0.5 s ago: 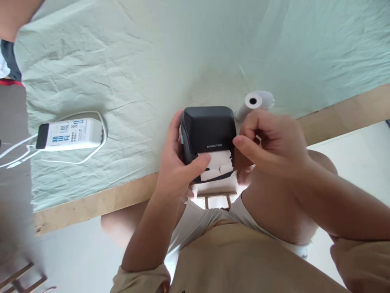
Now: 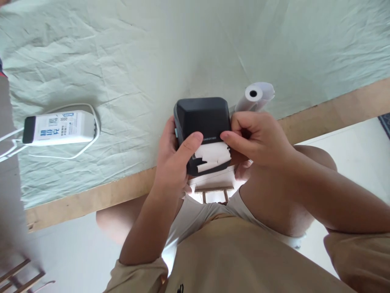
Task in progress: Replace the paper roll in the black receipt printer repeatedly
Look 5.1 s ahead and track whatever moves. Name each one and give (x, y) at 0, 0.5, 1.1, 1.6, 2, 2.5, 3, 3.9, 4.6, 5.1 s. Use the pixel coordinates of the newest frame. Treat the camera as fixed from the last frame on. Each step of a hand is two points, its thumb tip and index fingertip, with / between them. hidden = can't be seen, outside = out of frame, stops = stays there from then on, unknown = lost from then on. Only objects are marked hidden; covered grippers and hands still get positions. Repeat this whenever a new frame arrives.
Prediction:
thin paper roll with wide black core: (213, 155) (213, 163) (216, 163) (211, 152) (205, 146) (202, 127) (338, 6) (287, 68) (295, 60) (295, 60)
thick paper roll with narrow core: (250, 98) (250, 98) (250, 98) (250, 98) (250, 98) (250, 98) (250, 98) (250, 98) (241, 104) (253, 98)
left hand: (204, 124)/(195, 121) (203, 121)/(198, 122) (204, 120)/(198, 122) (173, 119)/(189, 118) (173, 117)/(185, 114) (176, 116)/(190, 115) (172, 117)/(186, 116) (192, 123)/(195, 118) stops
right hand: (217, 134)/(245, 140) (211, 137)/(243, 138) (215, 133)/(246, 138) (219, 133)/(244, 135) (218, 128)/(246, 125) (217, 111)/(217, 123) (305, 15)/outside (267, 87)/(288, 51) (238, 114)/(231, 98) (246, 111)/(236, 84)

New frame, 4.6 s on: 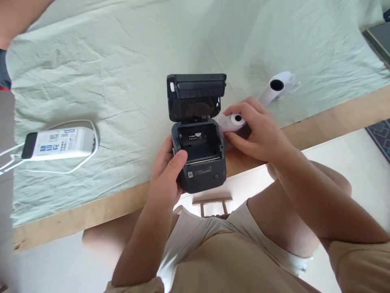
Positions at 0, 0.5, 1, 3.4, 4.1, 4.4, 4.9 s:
thick paper roll with narrow core: (232, 122) (242, 117) (221, 134) (204, 154) (207, 169) (206, 168) (202, 167)
left hand: (186, 144)/(189, 135) (187, 142)/(189, 133) (187, 142)/(188, 135) (209, 165)/(179, 126) (193, 146)/(190, 132) (192, 145)/(190, 131) (171, 133)/(184, 134)
right hand: (230, 131)/(223, 117) (237, 127)/(227, 105) (225, 138)/(221, 119) (212, 160)/(222, 82) (209, 150)/(198, 117) (209, 149)/(198, 118) (213, 138)/(204, 116)

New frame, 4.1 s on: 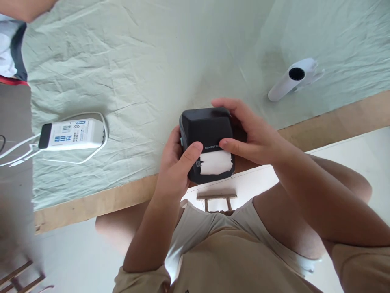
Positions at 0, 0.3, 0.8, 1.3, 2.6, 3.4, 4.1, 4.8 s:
black receipt printer: (207, 141) (207, 140) (202, 139) (205, 139) (205, 135) stops
thin paper roll with wide black core: (288, 83) (288, 83) (288, 83) (288, 83) (288, 83) (289, 79) (282, 84) (243, 108)
thick paper roll with narrow core: (215, 163) (215, 161) (210, 160) (211, 157) (256, 106) (245, 104) stops
left hand: (202, 138)/(198, 124) (201, 137)/(198, 123) (179, 124)/(192, 125) (181, 126)/(191, 131) (190, 128)/(199, 128) (192, 126)/(200, 128) (192, 128)/(199, 128) (190, 130)/(198, 129)
right hand: (218, 143)/(207, 108) (218, 142)/(207, 109) (223, 131)/(214, 107) (220, 140)/(225, 107) (231, 115)/(241, 109) (275, 91)/(285, 62) (269, 98)/(277, 65) unknown

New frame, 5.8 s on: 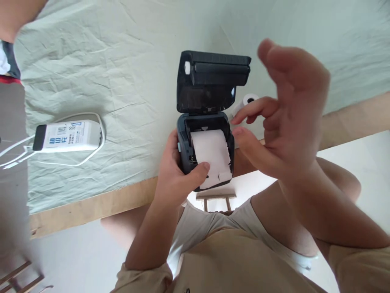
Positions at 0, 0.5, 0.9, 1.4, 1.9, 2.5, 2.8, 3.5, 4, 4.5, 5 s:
black receipt printer: (206, 137) (205, 145) (203, 146) (203, 146) (206, 142) (205, 140) (205, 138) (204, 137) (206, 137) (206, 139) (206, 135)
thin paper roll with wide black core: (210, 146) (214, 171) (213, 170) (212, 170) (207, 141) (277, 106) (330, 74) (293, 83) stops
thick paper roll with narrow core: (249, 103) (249, 103) (249, 103) (249, 103) (249, 103) (249, 103) (249, 103) (249, 103) (250, 116) (223, 133) (210, 144)
left hand: (212, 161)/(193, 131) (205, 142)/(198, 133) (197, 137)/(196, 133) (181, 130)/(190, 138) (184, 130)/(193, 138) (183, 131)/(196, 131) (185, 132)/(196, 130) (184, 132)/(196, 129) (186, 133)/(196, 130) (185, 132)/(196, 132) (191, 133)/(198, 133)
right hand: (237, 129)/(248, 79) (218, 149)/(251, 153) (216, 147)/(247, 150) (218, 157)/(241, 141) (232, 122)/(247, 132) (267, 112)/(252, 93) (290, 71)/(304, 81) (257, 108)/(256, 78) (238, 123)/(225, 101) (217, 136)/(224, 134) (219, 151)/(221, 163)

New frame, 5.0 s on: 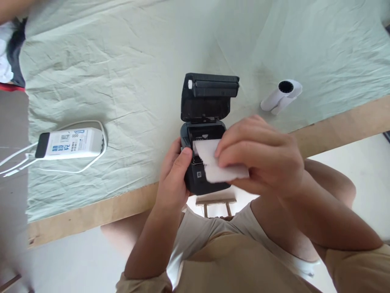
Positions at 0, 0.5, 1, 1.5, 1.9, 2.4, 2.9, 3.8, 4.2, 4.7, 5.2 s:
black receipt printer: (205, 142) (206, 144) (205, 152) (205, 152) (201, 150) (203, 150) (207, 145) stops
thin paper roll with wide black core: (278, 95) (278, 95) (278, 95) (278, 95) (278, 95) (278, 95) (278, 95) (278, 95) (278, 95) (279, 93) (248, 136)
thick paper roll with narrow core: (209, 152) (210, 156) (215, 177) (214, 175) (211, 170) (212, 168) (210, 152) (261, 117) (244, 117) stops
left hand: (191, 141)/(197, 140) (210, 161)/(188, 130) (203, 150)/(197, 135) (182, 140)/(200, 136) (175, 135)/(191, 138) (177, 137)/(189, 147) (189, 138)/(198, 146) (188, 140)/(201, 138) (189, 141)/(201, 138) (191, 141)/(201, 138) (192, 142)/(201, 140)
right hand: (218, 158)/(220, 169) (231, 135)/(239, 85) (216, 158)/(208, 121) (213, 154)/(208, 118) (215, 152)/(215, 122) (219, 149)/(228, 125) (222, 138)/(214, 138) (234, 124)/(246, 121) (233, 125)/(245, 99) (261, 106)/(275, 80) (240, 144)/(247, 111)

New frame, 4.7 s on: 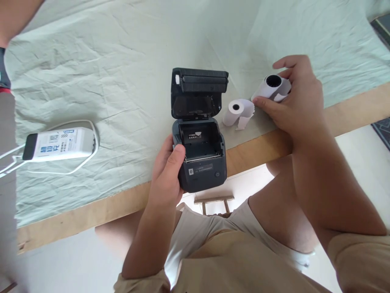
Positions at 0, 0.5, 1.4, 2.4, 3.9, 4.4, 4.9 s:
thin paper roll with wide black core: (268, 88) (230, 125) (196, 149) (207, 176) (203, 173) (199, 150) (317, 63)
left hand: (181, 137)/(193, 134) (182, 138)/(193, 137) (202, 159)/(190, 136) (208, 167)/(189, 134) (171, 135)/(182, 146) (175, 136)/(184, 141) (174, 135)/(186, 138)
right hand: (253, 102)/(265, 75) (230, 138)/(234, 104) (207, 168)/(216, 174) (224, 143)/(250, 152) (219, 150)/(221, 125) (211, 138)/(208, 139) (334, 48)/(311, 27)

